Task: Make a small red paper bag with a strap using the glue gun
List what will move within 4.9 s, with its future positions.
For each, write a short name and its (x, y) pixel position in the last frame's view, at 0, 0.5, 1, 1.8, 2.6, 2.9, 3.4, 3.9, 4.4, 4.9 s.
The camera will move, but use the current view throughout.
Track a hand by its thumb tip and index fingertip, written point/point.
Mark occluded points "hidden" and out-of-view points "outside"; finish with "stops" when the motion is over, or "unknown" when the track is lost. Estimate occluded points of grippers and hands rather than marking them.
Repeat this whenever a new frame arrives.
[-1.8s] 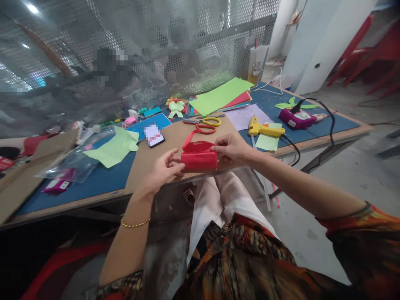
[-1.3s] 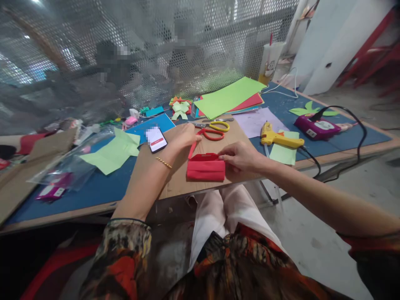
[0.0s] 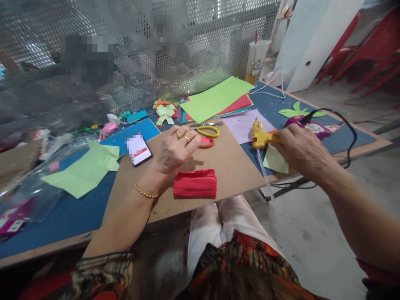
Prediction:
red paper bag with strap: (195, 183) (196, 187) (198, 191) (199, 192) (198, 193) (199, 193) (198, 191) (200, 188) (191, 193) (189, 195)
yellow hot glue gun: (266, 137) (269, 134) (250, 148) hidden (249, 150) (247, 149) (248, 146) (269, 139) (244, 179) (244, 179)
left hand: (267, 132)/(273, 134) (267, 132)/(273, 133) (272, 133)/(275, 135) (271, 135)/(276, 135) (270, 136)/(276, 135) (270, 134)/(276, 135) (270, 135)/(275, 135) (269, 134)/(276, 133) (278, 133)/(279, 135) (281, 139)/(278, 141)
right hand: (351, 135)/(351, 134) (334, 136)/(331, 130) (316, 146)/(322, 151) unknown

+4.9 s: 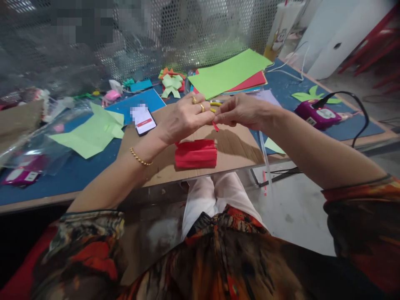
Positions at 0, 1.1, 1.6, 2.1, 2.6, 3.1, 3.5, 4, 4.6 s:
red paper bag with strap: (196, 154) (188, 161) (191, 170) (196, 182) (175, 180) (181, 179) (184, 181) (180, 195) (190, 201)
left hand: (288, 112)/(284, 115) (289, 118)/(283, 129) (260, 133)/(252, 133) (270, 157)/(269, 155) (245, 151)/(248, 154) (244, 153)/(247, 157) (245, 154)/(250, 158) (247, 157)/(252, 161) (255, 175)/(264, 185)

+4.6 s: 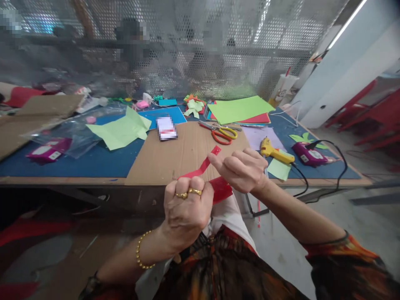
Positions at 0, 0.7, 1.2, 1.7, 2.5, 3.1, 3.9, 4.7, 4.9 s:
red paper bag with strap: (216, 187) (212, 175) (214, 172) (220, 171) (219, 165) stops
left hand: (276, 177)/(281, 188) (268, 169)/(268, 177) (266, 175)/(269, 181) (267, 178)/(270, 185) (271, 171)/(277, 162) stops
right hand: (287, 151)/(280, 159) (299, 155)/(297, 164) (288, 152)/(292, 160) (291, 153)/(294, 162) (289, 153)/(287, 159) (292, 153)/(289, 155) (290, 154)/(288, 157) (287, 153)/(292, 161) (286, 152)/(291, 160)

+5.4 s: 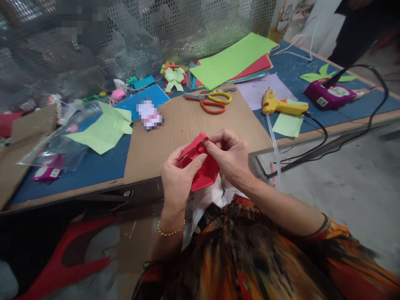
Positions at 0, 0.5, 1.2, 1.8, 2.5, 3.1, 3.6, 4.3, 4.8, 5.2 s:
left hand: (282, 147)/(271, 139) (273, 147)/(267, 144) (275, 146)/(267, 146) (268, 144)/(269, 144) (268, 144)/(270, 137) (283, 145)/(271, 137) (277, 145)/(269, 139) (269, 145)/(268, 143) (267, 146)/(267, 145) (272, 153)/(272, 144)
right hand: (275, 132)/(283, 140) (272, 135)/(283, 143) (273, 137)/(282, 147) (274, 137)/(283, 141) (274, 133)/(286, 138) (276, 136)/(285, 143) (276, 138)/(283, 146) (283, 140)/(282, 143) (283, 153)/(277, 162) (281, 156)/(276, 160)

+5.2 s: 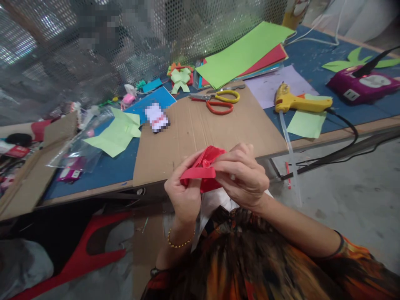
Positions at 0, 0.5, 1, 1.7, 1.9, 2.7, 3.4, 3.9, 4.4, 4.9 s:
red paper bag with strap: (205, 168) (210, 169) (201, 167) (187, 177) (188, 176) (192, 176) (182, 176) (187, 182) (190, 184) (191, 182)
left hand: (277, 158)/(276, 148) (285, 157)/(280, 149) (276, 149)/(266, 146) (275, 152)/(266, 147) (275, 152)/(266, 148) (275, 149)/(269, 147) (270, 147)/(263, 143) (273, 161)/(266, 156) (273, 161)/(269, 159) (274, 158)/(271, 155)
right hand: (285, 162)/(281, 167) (288, 147)/(291, 154) (285, 143)/(286, 147) (284, 145)/(287, 151) (285, 145)/(287, 151) (283, 148)/(285, 153) (276, 148)/(278, 140) (281, 160)/(275, 159) (283, 159)/(281, 162) (280, 155)/(280, 163)

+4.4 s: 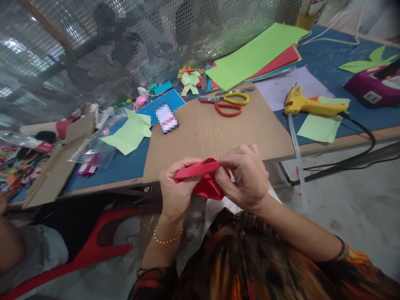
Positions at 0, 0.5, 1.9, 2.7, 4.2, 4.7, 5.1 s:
red paper bag with strap: (204, 178) (205, 177) (197, 183) (191, 233) (233, 235) (230, 226) (217, 223)
left hand: (282, 161)/(277, 159) (282, 158)/(279, 155) (255, 200)/(270, 148) (308, 209)/(285, 180) (312, 231)/(292, 212) (312, 230)/(289, 190) (303, 220)/(288, 195)
right hand: (291, 159)/(289, 162) (288, 155)/(288, 163) (293, 143)/(295, 140) (345, 227)/(327, 193) (352, 230)/(350, 207) (347, 225)/(342, 204) (393, 206)/(351, 185)

